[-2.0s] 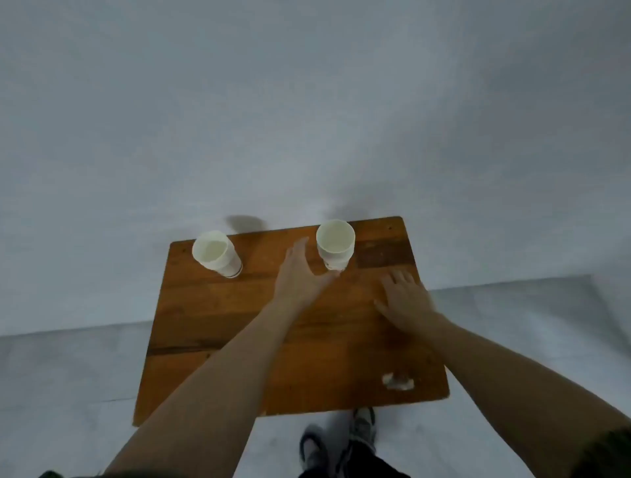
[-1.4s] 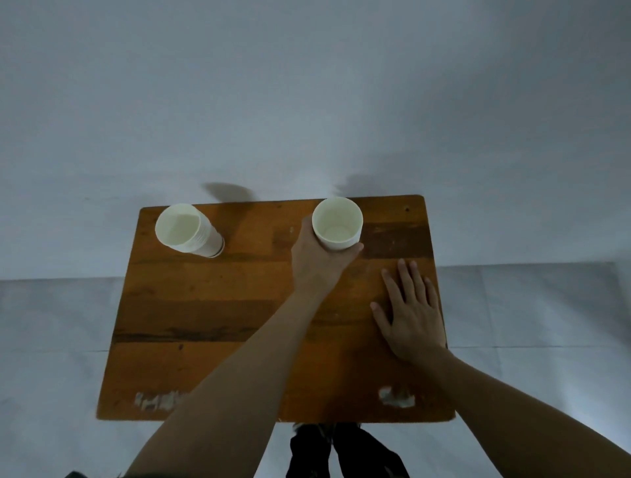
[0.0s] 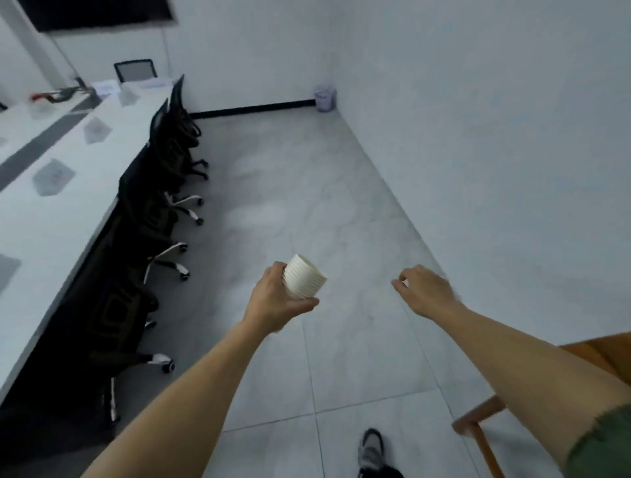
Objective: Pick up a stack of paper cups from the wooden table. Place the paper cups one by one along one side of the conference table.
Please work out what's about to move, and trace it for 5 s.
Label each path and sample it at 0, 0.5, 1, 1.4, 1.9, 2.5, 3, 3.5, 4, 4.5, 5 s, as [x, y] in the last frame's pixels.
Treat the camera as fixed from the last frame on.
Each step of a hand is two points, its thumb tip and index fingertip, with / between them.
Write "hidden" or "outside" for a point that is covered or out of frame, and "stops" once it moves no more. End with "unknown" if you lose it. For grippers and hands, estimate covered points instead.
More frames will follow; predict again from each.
stack of white paper cups: [303, 278] [150, 240] [22, 261] outside outside outside outside outside outside [47, 153] [110, 120]
left hand: [316, 302]/[292, 277] [166, 254]/[145, 238] [43, 279]/[16, 266] outside outside outside outside outside outside [62, 166]/[42, 155] [119, 130]/[105, 122]
right hand: [395, 278]/[402, 280] [225, 209]/[236, 214] [52, 231]/[59, 231] outside outside outside outside outside outside [55, 141]/[59, 143] [116, 120]/[117, 120]

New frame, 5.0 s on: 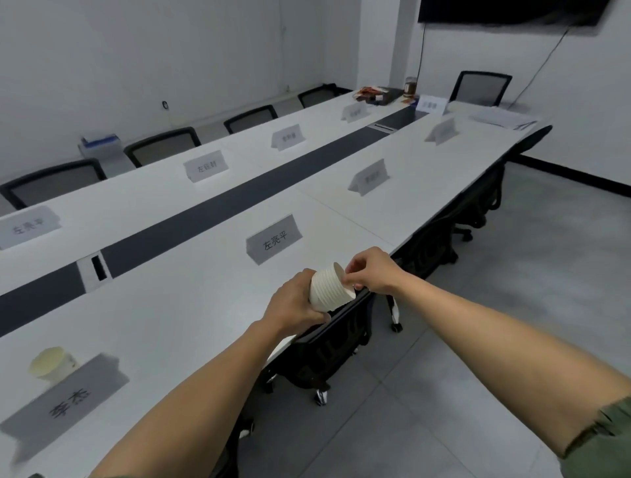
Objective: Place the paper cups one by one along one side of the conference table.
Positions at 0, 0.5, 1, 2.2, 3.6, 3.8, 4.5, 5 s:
stack of white paper cups: [330, 288] [337, 220] [317, 198] [262, 242] [432, 152] [431, 146] [382, 138] [375, 136]
white paper cup: hidden hidden [325, 186] [262, 221] stops
left hand: [329, 317]/[322, 281] [339, 243]/[330, 217] [326, 213]/[313, 196] [272, 249]/[257, 244] [436, 166]/[427, 152] [436, 159]/[426, 145] [392, 148]/[378, 138] [386, 145]/[371, 135]
right hand: [345, 282]/[348, 281] [352, 216]/[352, 215] [334, 184]/[330, 185] [268, 215]/[268, 215] [461, 151]/[456, 151] [457, 143]/[452, 142] [390, 127]/[387, 129] [375, 132]/[376, 131]

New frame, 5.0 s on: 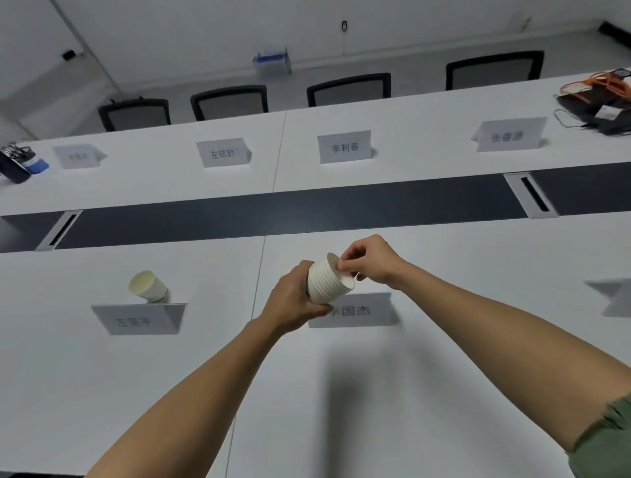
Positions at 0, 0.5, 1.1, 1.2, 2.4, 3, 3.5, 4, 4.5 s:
stack of white paper cups: [328, 279] [312, 279] [298, 301] [299, 302] outside outside outside outside outside
white paper cup: hidden [337, 255] [349, 274] stops
left hand: [333, 311]/[322, 272] [317, 304]/[307, 273] [302, 323]/[293, 296] [303, 324]/[294, 297] outside outside outside outside outside
right hand: [339, 268]/[341, 267] [351, 249]/[346, 246] [362, 268]/[360, 265] [362, 270]/[361, 266] outside outside outside outside outside

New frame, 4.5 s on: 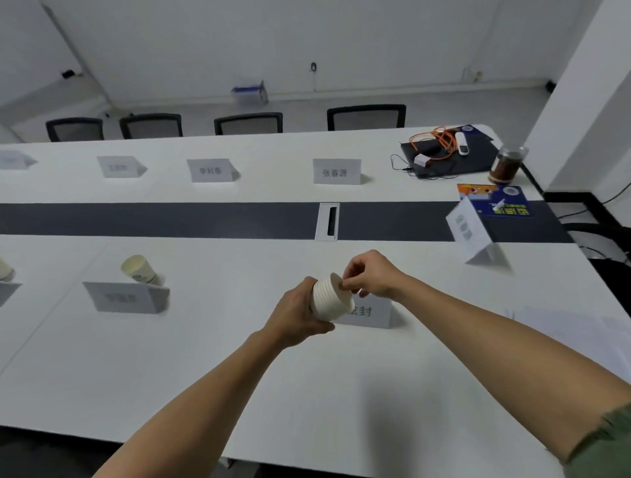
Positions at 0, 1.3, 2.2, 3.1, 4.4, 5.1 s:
stack of white paper cups: [330, 298] [302, 320] [533, 358] outside [589, 245] [528, 241]
left hand: [333, 326]/[323, 289] [304, 341]/[297, 317] [524, 391]/[524, 341] outside [615, 264]/[575, 242] [553, 254]/[517, 241]
right hand: [342, 285]/[345, 283] [364, 276]/[368, 279] [610, 357]/[614, 364] outside [587, 226]/[576, 222] [522, 226]/[517, 226]

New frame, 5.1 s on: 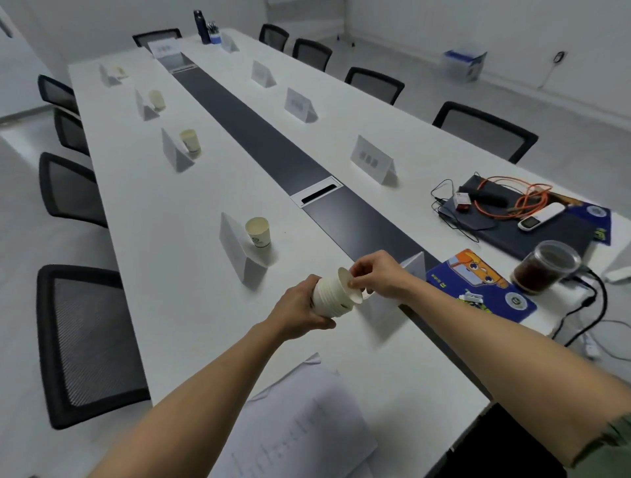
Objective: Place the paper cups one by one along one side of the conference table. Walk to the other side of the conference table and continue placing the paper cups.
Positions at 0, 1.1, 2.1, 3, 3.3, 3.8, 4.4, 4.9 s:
stack of white paper cups: [330, 297] [307, 291] outside outside outside outside outside outside
white paper cup: [345, 288] [372, 256] hidden hidden hidden hidden hidden hidden
left hand: [333, 325]/[326, 289] [315, 312]/[303, 286] outside outside outside outside outside outside
right hand: [352, 286]/[350, 282] [379, 237]/[386, 236] outside outside outside outside outside outside

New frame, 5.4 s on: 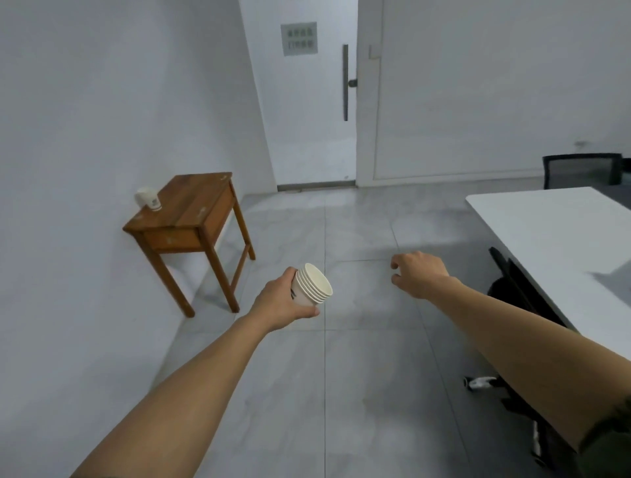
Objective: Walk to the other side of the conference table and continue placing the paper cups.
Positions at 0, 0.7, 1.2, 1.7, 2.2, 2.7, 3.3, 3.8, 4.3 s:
stack of white paper cups: [311, 285] [350, 169] [374, 132] [402, 113] [454, 107] [515, 105] [588, 114] outside outside
left hand: [322, 310]/[305, 277] [353, 179]/[347, 168] [376, 140]/[372, 132] [402, 119]/[401, 113] [450, 112]/[453, 108] [507, 110]/[515, 106] [573, 118]/[593, 115] [614, 129]/outside outside
right hand: [395, 274]/[395, 265] [396, 174]/[398, 172] [410, 137]/[411, 136] [433, 120]/[436, 120] [483, 119]/[488, 120] [541, 117]/[544, 119] [594, 132]/[602, 136] outside outside

